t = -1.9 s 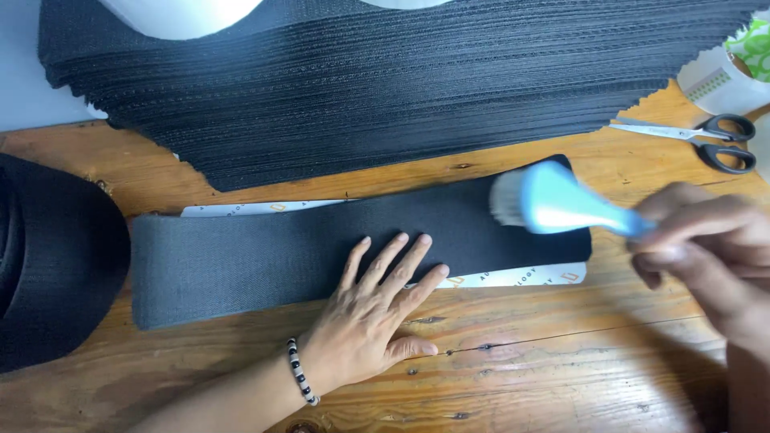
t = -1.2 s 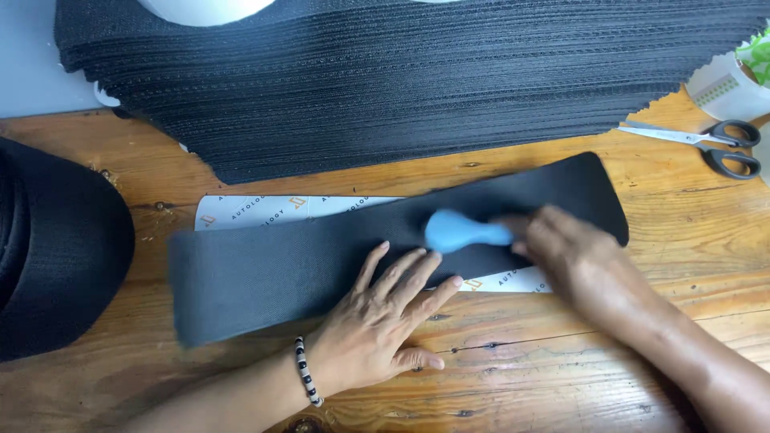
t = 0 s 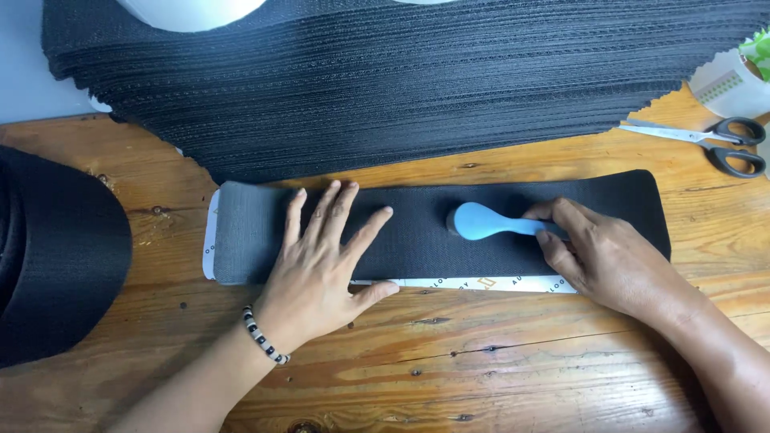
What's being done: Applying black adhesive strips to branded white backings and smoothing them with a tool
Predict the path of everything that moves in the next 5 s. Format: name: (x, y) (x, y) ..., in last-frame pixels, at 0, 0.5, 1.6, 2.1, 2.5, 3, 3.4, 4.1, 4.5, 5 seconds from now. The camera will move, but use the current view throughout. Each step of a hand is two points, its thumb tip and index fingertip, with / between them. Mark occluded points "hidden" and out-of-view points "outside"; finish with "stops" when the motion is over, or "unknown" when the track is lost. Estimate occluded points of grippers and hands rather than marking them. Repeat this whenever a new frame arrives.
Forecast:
light blue brush: (496, 224) (491, 235) (503, 193) (507, 182) (488, 183) (512, 169) (492, 190) (488, 185) (471, 218) (490, 187)
black fabric strip: (436, 232) (454, 230) (500, 224) (535, 224) (549, 237) (552, 243) (550, 241) (551, 242) (553, 237) (548, 223)
white branded backing sheet: (404, 238) (416, 241) (458, 240) (478, 245) (487, 256) stops
left hand: (399, 287)/(389, 209) (385, 288)/(397, 215) (385, 291)/(397, 219) (402, 294)/(405, 220) (413, 308)/(409, 236) (416, 314)/(410, 231) (418, 312)/(413, 232) (416, 310)/(408, 231) (417, 311)/(409, 231) (403, 297)/(408, 224)
right hand: (542, 241)/(533, 223) (537, 248)/(529, 233) (545, 216)/(534, 196) (549, 206)/(543, 181) (528, 213)/(526, 186) (552, 197)/(559, 187) (533, 216)/(534, 200) (526, 219)/(526, 193) (515, 236)/(504, 212) (529, 208)/(524, 185)

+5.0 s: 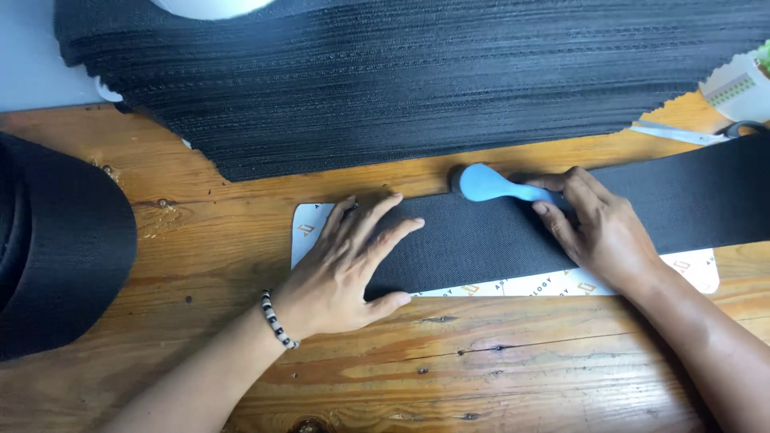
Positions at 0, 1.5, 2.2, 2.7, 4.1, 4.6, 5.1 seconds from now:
light blue brush: (499, 186) (406, 209) (421, 168) (417, 178) (454, 154) (504, 190) (585, 147)
black fabric strip: (559, 224) (539, 211) (531, 210) (531, 209) (527, 210) (481, 244) (453, 227)
white branded backing sheet: (503, 249) (506, 267) (506, 264) (506, 264) (494, 270) (463, 292) (471, 274)
left hand: (411, 295)/(418, 222) (358, 281)/(340, 190) (361, 287)/(335, 182) (356, 288)/(334, 184) (331, 281)/(345, 218) (320, 278)/(351, 218) (317, 278)/(324, 204)
right hand: (539, 208)/(534, 185) (448, 223)/(441, 208) (457, 188)/(465, 174) (453, 197)/(458, 182) (499, 176)/(495, 151) (535, 214)/(540, 196) (609, 181)/(617, 158)

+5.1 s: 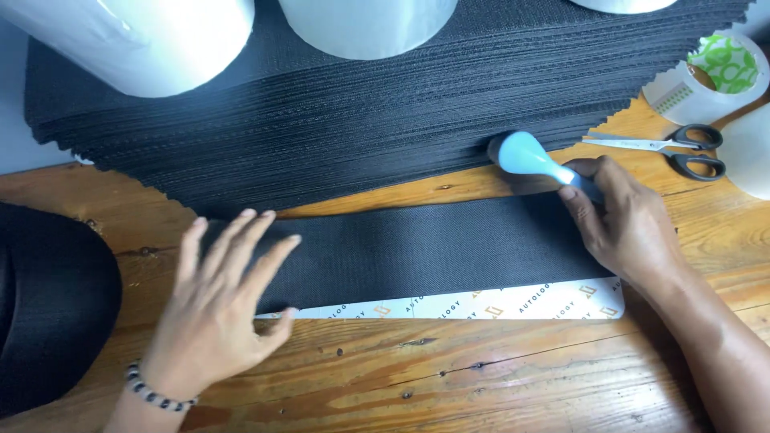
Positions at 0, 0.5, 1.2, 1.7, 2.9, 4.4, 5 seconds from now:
light blue brush: (541, 162) (545, 163) (610, 190) (529, 238) (629, 171) stops
black fabric strip: (421, 250) (381, 244) (362, 262) (337, 273) (339, 272) (395, 229) (402, 237)
white branded backing sheet: (427, 298) (380, 319) (380, 319) (380, 319) (379, 273) (376, 310) (376, 310)
left hand: (295, 312)/(295, 240) (275, 319)/(284, 253) (336, 331)/(337, 262) (349, 331)/(353, 256) (346, 324)/(343, 252) (194, 255)/(181, 239) (198, 267)/(183, 251)
right hand: (567, 192)/(573, 170) (576, 196)/(587, 170) (639, 199)/(643, 177) (552, 254)/(539, 233) (550, 240)/(508, 249) (583, 212)/(590, 217) (599, 208)/(593, 198)

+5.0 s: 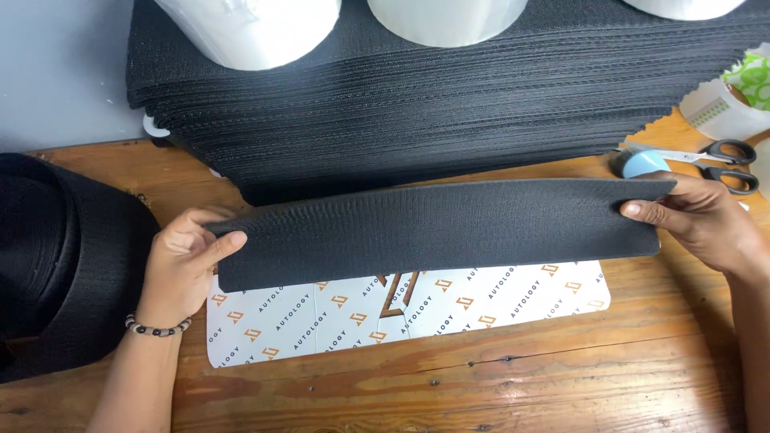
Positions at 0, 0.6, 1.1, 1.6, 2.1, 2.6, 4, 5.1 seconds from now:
black fabric strip: (436, 226) (433, 223) (429, 224) (418, 226) (420, 223) (428, 227) (427, 217) (402, 280)
left hand: (240, 240)/(228, 224) (235, 236)/(231, 225) (242, 233)/(238, 214) (240, 229)/(244, 206) (234, 229)/(238, 204) (253, 240)/(261, 216) (288, 269)/(272, 203) (290, 309)/(290, 244)
right hand: (630, 213)/(624, 202) (622, 205)/(619, 203) (607, 202)/(629, 161) (604, 242)/(581, 203) (617, 239)/(590, 207) (620, 211)/(617, 219) (610, 247)/(601, 207) (540, 330)/(512, 245)

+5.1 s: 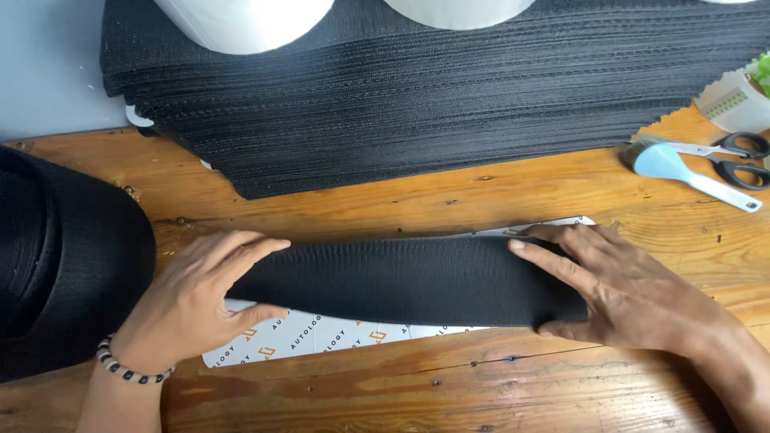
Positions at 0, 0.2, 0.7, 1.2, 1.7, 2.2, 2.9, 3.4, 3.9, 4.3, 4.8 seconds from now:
black fabric strip: (403, 281) (406, 281) (404, 279) (422, 237) (425, 233) (420, 231) (424, 251) (419, 237) (417, 238) (413, 237) (399, 266)
white branded backing sheet: (407, 292) (407, 292) (419, 237) (420, 213) stops
left hand: (286, 312)/(285, 244) (293, 334)/(291, 252) (290, 318)/(287, 249) (305, 270)/(298, 221) (307, 276)/(296, 215) (292, 267)/(294, 225) (278, 284)/(272, 259) (268, 270)/(297, 222) (284, 264)/(289, 228) (294, 269)/(283, 238) (325, 294)/(315, 247)
right hand: (545, 332)/(518, 245) (541, 326)/(512, 243) (539, 326)/(513, 239) (556, 271)/(535, 210) (562, 248)/(569, 181) (546, 230)/(546, 190) (558, 242)/(559, 210) (555, 238)/(555, 198) (562, 235)/(560, 201) (563, 237)/(560, 208) (536, 278)/(528, 227)

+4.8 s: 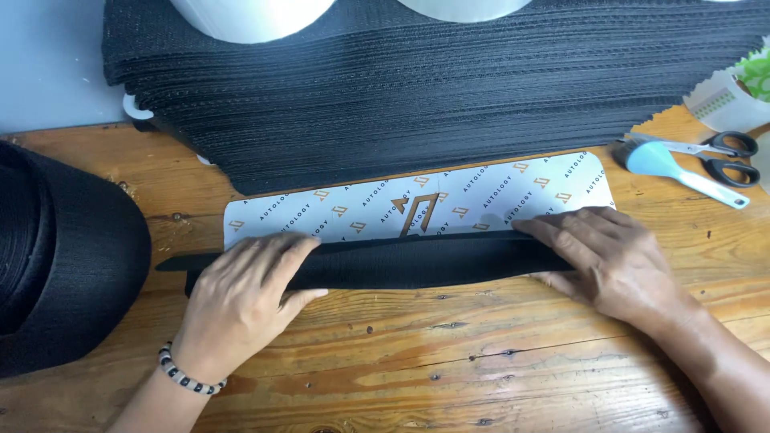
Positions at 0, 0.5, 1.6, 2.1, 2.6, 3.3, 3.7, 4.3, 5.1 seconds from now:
black fabric strip: (397, 262) (390, 239) (399, 242) (397, 243) (397, 242) (396, 249) (395, 256) (393, 254) (399, 247)
left hand: (323, 290)/(314, 243) (300, 267)/(290, 233) (303, 272)/(288, 247) (303, 273)/(288, 248) (304, 273)/(291, 250) (318, 272)/(305, 248) (323, 279)/(315, 243) (321, 276)/(312, 250) (324, 268)/(318, 229)
right hand: (532, 273)/(525, 223) (551, 252)/(568, 179) (556, 238)/(577, 223) (561, 236)/(574, 225) (560, 238)/(576, 226) (554, 264)/(555, 188) (555, 249)/(563, 225) (562, 236)/(540, 225) (559, 231)/(548, 208)

